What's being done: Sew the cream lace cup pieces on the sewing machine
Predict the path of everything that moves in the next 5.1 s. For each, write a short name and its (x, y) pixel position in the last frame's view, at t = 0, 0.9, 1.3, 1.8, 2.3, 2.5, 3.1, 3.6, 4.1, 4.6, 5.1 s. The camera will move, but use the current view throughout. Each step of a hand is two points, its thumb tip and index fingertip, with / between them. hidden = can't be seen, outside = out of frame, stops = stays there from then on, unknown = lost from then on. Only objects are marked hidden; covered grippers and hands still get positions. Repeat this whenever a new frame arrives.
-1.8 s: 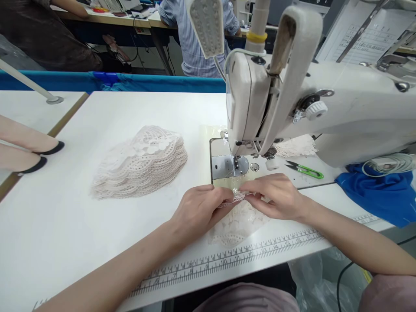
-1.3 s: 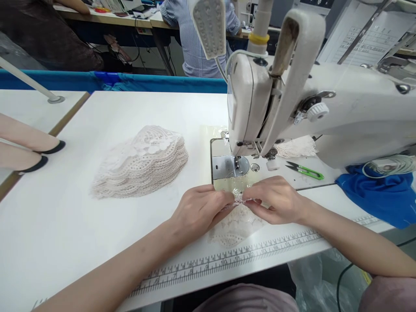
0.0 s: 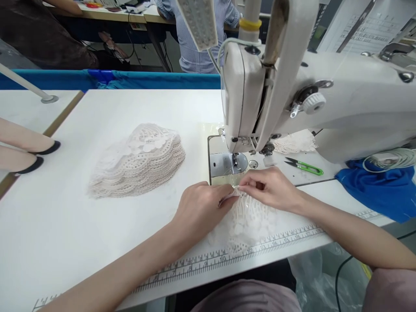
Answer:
cream lace cup piece: (246, 215) (245, 194) (245, 192) (245, 191) (246, 190) (246, 191) (247, 187) (240, 179) (241, 171) (239, 180) (238, 180)
left hand: (234, 196)/(227, 201) (238, 194)/(241, 175) (240, 192)/(241, 173) (240, 192)/(240, 175) (241, 192)/(240, 174) (241, 192)/(240, 174) (241, 190)/(240, 172) (229, 200)/(231, 205) (237, 180)/(232, 190) (235, 195)/(236, 197) (232, 197)/(242, 188)
right hand: (240, 188)/(240, 192) (243, 175)/(244, 170) (243, 173)/(243, 167) (245, 172)/(241, 163) (246, 171)/(241, 163) (246, 171)/(242, 162) (251, 168)/(243, 160) (258, 192)/(259, 196) (254, 172)/(244, 172) (253, 188)/(246, 190) (255, 184)/(246, 188)

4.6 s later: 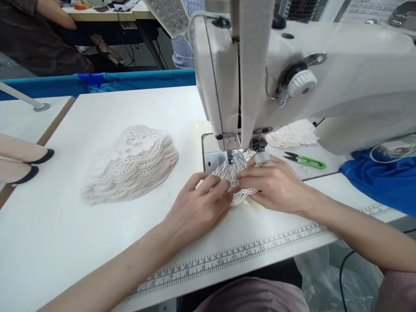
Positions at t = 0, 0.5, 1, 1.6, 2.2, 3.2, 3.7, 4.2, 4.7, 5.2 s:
cream lace cup piece: (234, 179) (233, 179) (234, 172) (233, 168) (232, 166) (232, 170) (231, 168) (231, 168) (231, 163) (229, 160)
left hand: (230, 195)/(232, 197) (228, 197)/(238, 188) (227, 186)/(236, 177) (225, 175)/(234, 168) (229, 176)/(230, 183) (230, 180)/(234, 183) (232, 197)/(239, 183) (234, 200)/(239, 182) (234, 191)/(237, 172) (231, 190)/(235, 174)
right hand: (250, 187)/(243, 189) (251, 183)/(242, 187) (248, 172)/(239, 176) (244, 167)/(236, 170) (240, 175)/(235, 174) (237, 176)/(237, 175) (245, 180)/(241, 185) (247, 179)/(241, 184) (247, 169)/(240, 175) (240, 180)/(237, 172)

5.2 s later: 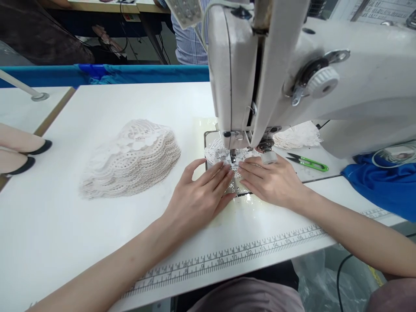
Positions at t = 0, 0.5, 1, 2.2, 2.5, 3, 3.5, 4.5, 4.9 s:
cream lace cup piece: (233, 159) (231, 154) (229, 152) (226, 171) (234, 181) (238, 182) (239, 181) (235, 181) (235, 181)
left hand: (233, 189)/(238, 174) (233, 186)/(239, 170) (233, 182)/(235, 165) (223, 174)/(229, 169) (226, 179)/(236, 171) (237, 192)/(238, 176) (238, 192)/(239, 174) (226, 195)/(236, 176) (223, 193)/(235, 178)
right hand: (243, 179)/(240, 171) (243, 176)/(240, 167) (241, 173)/(241, 167) (252, 171)/(239, 172) (245, 174)/(241, 173) (244, 171)/(242, 168) (244, 172)/(243, 169) (249, 180)/(243, 185) (250, 180)/(243, 186)

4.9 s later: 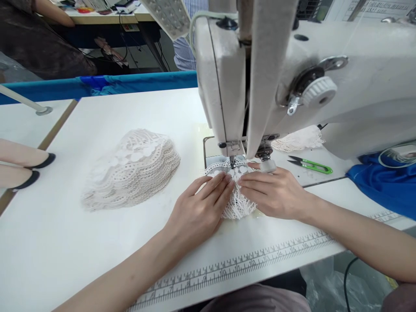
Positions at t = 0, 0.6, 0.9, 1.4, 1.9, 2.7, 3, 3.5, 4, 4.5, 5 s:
cream lace cup piece: (236, 188) (235, 183) (234, 181) (233, 174) (232, 168) (228, 160) (226, 157) (222, 149) (220, 190) (232, 219) (236, 220)
left hand: (224, 201)/(236, 185) (218, 191)/(235, 176) (217, 188)/(235, 174) (227, 195)/(238, 183) (230, 191)/(237, 180) (232, 192)/(237, 179) (232, 187)/(233, 174) (229, 182)/(227, 163) (244, 233)/(237, 224) (226, 183)/(226, 184) (225, 193)/(225, 196)
right hand: (250, 187)/(245, 193) (250, 181)/(242, 185) (250, 179)/(240, 181) (246, 185)/(239, 183) (248, 183)/(239, 179) (243, 181)/(239, 176) (243, 178)/(239, 170) (248, 174)/(248, 172) (244, 203)/(231, 206) (254, 205)/(247, 214) (244, 191)/(238, 185)

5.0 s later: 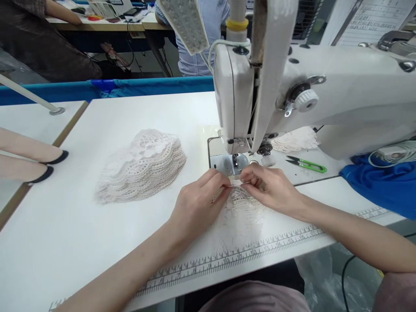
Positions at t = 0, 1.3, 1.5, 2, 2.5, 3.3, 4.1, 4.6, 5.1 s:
cream lace cup piece: (239, 211) (267, 245) (260, 224) (253, 203) (254, 195) (250, 185) (247, 180) (247, 174) (246, 165)
left hand: (228, 186)/(229, 189) (253, 228)/(251, 235) (237, 199)/(238, 200) (237, 194)/(246, 188) (238, 191)/(245, 181) (238, 189)/(243, 177) (239, 187)/(241, 175) (236, 186)/(242, 177) (236, 168)/(241, 173)
right hand: (246, 185)/(241, 180) (259, 217)/(259, 222) (250, 186)/(247, 192) (245, 171)/(243, 170) (254, 163)/(252, 157) (246, 174)/(242, 163) (248, 170)/(250, 167) (246, 187)/(245, 176) (248, 174)/(245, 170)

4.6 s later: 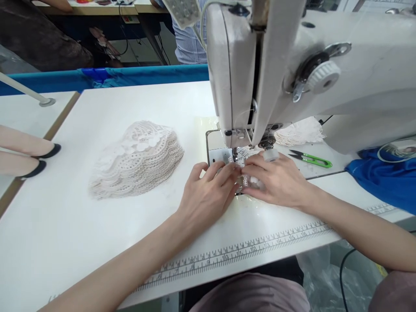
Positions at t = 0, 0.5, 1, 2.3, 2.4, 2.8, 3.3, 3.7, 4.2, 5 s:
cream lace cup piece: (247, 169) (246, 160) (243, 162) (244, 158) (244, 158) (243, 155) (244, 151) (246, 152) (250, 173) (231, 165)
left hand: (235, 181)/(241, 172) (235, 163)/(241, 168) (235, 184)/(241, 174) (235, 180)/(237, 172) (235, 180)/(238, 172) (235, 176)/(236, 169) (233, 172)/(236, 165) (236, 175)/(239, 167) (233, 183)/(232, 176) (239, 186)/(240, 170)
right hand: (245, 182)/(245, 172) (248, 169)/(244, 164) (250, 177)/(243, 179) (243, 179)/(240, 168) (244, 178)/(240, 167) (243, 175)/(240, 163) (243, 172)/(240, 161) (248, 164)/(244, 162) (267, 158)/(254, 161) (255, 171)/(243, 174)

